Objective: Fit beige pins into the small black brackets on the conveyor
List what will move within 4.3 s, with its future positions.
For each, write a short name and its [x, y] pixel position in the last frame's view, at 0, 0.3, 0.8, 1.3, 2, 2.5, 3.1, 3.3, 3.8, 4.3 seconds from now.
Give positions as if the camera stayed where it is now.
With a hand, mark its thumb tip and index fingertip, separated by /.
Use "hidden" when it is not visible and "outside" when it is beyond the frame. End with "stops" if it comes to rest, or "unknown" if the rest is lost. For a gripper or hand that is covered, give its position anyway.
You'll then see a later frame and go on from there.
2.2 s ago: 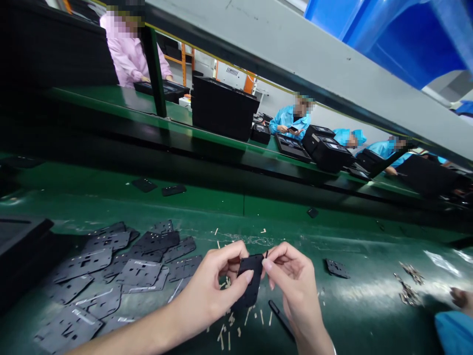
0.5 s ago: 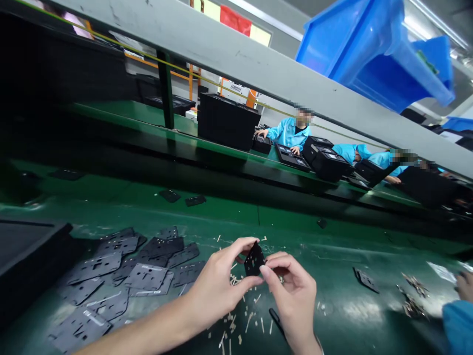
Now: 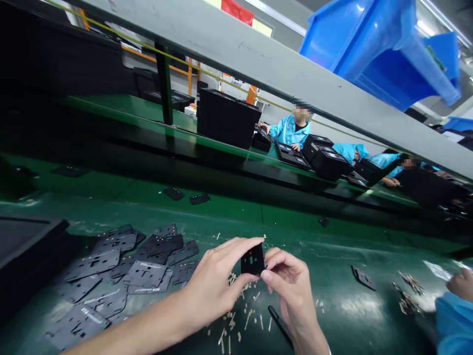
small black bracket: [253, 259] [255, 261] [247, 207] [255, 212] stops
left hand: [252, 270]/[264, 242] [244, 263]/[267, 247] [245, 212]/[249, 204] [241, 257]/[253, 250] [250, 296]/[253, 303] [263, 292]/[278, 288] [255, 254]/[254, 263] [249, 251]/[247, 261] [247, 252]/[246, 266] [247, 251]/[251, 258]
right hand: [262, 273]/[267, 273] [262, 272]/[265, 274] [274, 263]/[270, 269] [277, 274]/[271, 277] [284, 275]/[280, 277] [281, 271]/[278, 270] [259, 255]/[257, 258] [249, 254]/[246, 256] [251, 256]/[244, 255] [252, 252]/[251, 253]

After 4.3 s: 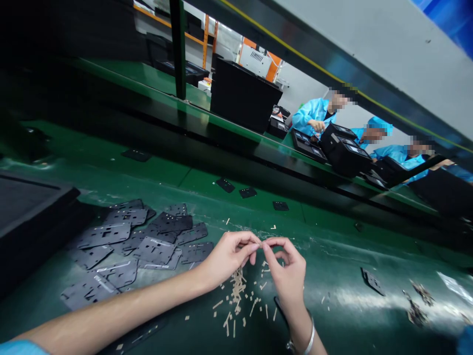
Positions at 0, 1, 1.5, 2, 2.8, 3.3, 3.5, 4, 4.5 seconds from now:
small black bracket: [225, 185] [225, 185] [225, 185] [225, 185] [225, 185] [225, 185] [225, 185] [225, 185] [228, 202]
small beige and black pin: [262, 244] [261, 243] [261, 245] [268, 243] [258, 248] [263, 250] [265, 244] [270, 249] [282, 274]
left hand: [261, 245]/[264, 252] [261, 241]/[264, 251] [258, 246]/[261, 254] [250, 241]/[250, 250] [262, 245]/[259, 259] [260, 239]/[257, 249] [262, 245]/[260, 255] [257, 241]/[257, 242] [274, 198]/[273, 193]
right hand: [266, 245]/[264, 246] [265, 249]/[261, 248] [263, 249]/[262, 252] [270, 247]/[268, 249] [265, 255]/[257, 250] [268, 252]/[262, 255] [270, 249]/[265, 249] [274, 252]/[274, 257] [289, 283]/[285, 291]

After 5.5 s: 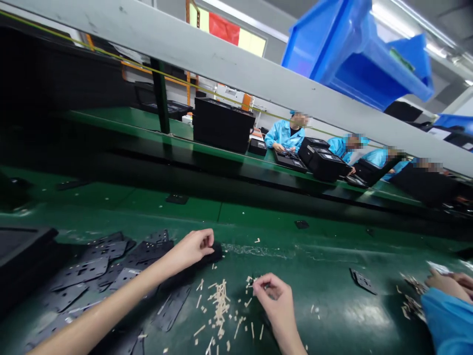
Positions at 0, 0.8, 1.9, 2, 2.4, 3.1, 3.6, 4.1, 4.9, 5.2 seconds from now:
small black bracket: [210, 253] [202, 272] [185, 263] [184, 263] [186, 260] [204, 263] [210, 267] [202, 262] [199, 264] [193, 264]
small beige and black pin: [253, 281] [249, 259] [245, 260] [244, 260] [243, 259] [244, 255] [246, 257] hidden hidden hidden
left hand: [214, 251]/[211, 248] [233, 275]/[224, 282] [229, 277]/[223, 284] [229, 277]/[223, 286] [228, 280]/[220, 295] [232, 271]/[224, 277] [236, 272]/[223, 275] [234, 281]/[238, 248] [228, 281]/[236, 247] [231, 285]/[238, 260]
right hand: [255, 281]/[255, 289] [248, 265]/[247, 272] [243, 265]/[243, 271] [243, 265]/[243, 270] [244, 266]/[243, 272] [250, 256]/[245, 254] [243, 261]/[247, 264] [238, 270]/[239, 274] [245, 266]/[244, 264] [246, 272]/[241, 269]

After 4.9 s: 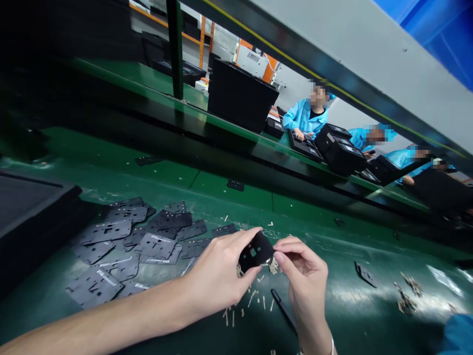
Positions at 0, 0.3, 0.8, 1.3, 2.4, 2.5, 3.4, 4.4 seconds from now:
small black bracket: [256, 252] [255, 252] [257, 255] [256, 254] [262, 254] [262, 257] [256, 242] [267, 195]
left hand: [257, 264]/[265, 231] [260, 268]/[266, 245] [261, 271]/[267, 247] [259, 267]/[268, 242] [249, 258]/[266, 235] [253, 261]/[266, 235] [248, 250]/[265, 229] [198, 168]/[194, 163]
right hand: [276, 252]/[277, 251] [278, 258]/[278, 257] [279, 253]/[279, 256] [278, 251]/[281, 244] [274, 253]/[279, 261] [275, 248]/[279, 262] [263, 249]/[266, 252] [266, 193]/[268, 189]

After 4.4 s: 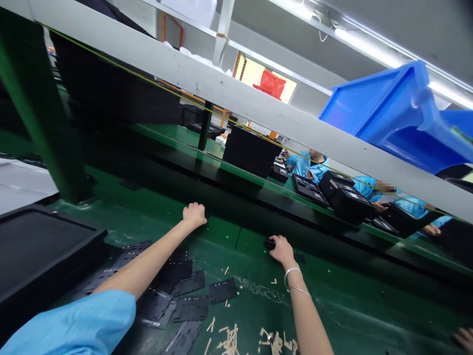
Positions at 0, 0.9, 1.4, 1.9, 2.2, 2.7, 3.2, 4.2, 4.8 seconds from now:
small beige and black pin: hidden hidden hidden [257, 331] [250, 331] [246, 322] [246, 323] [246, 316] [243, 322]
left hand: [206, 214]/[203, 208] outside unknown
right hand: [269, 242]/[271, 237] [268, 331]/[266, 328] [261, 326]/[259, 332] [253, 336]/[261, 332] [246, 333]/[250, 336] [255, 334]/[245, 332] [255, 337]/[243, 332] [255, 333]/[248, 330] [249, 336]/[243, 332]

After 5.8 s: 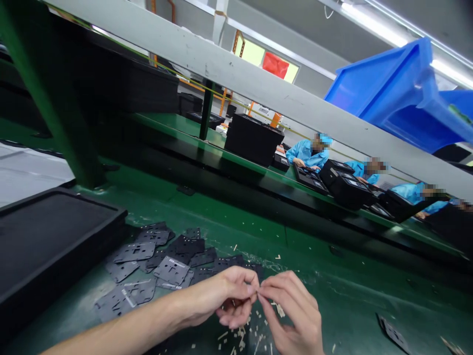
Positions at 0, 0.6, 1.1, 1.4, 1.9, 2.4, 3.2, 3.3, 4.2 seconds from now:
small black bracket: [186, 190] [186, 190] [193, 190] [197, 189] [264, 280] [263, 284] [260, 288] stops
small beige and black pin: [257, 293] hidden hidden hidden [276, 271] [273, 277] stops
left hand: [262, 289]/[255, 299] [228, 217]/[229, 216] unknown
right hand: [268, 296]/[259, 299] [274, 288]/[270, 297] unknown

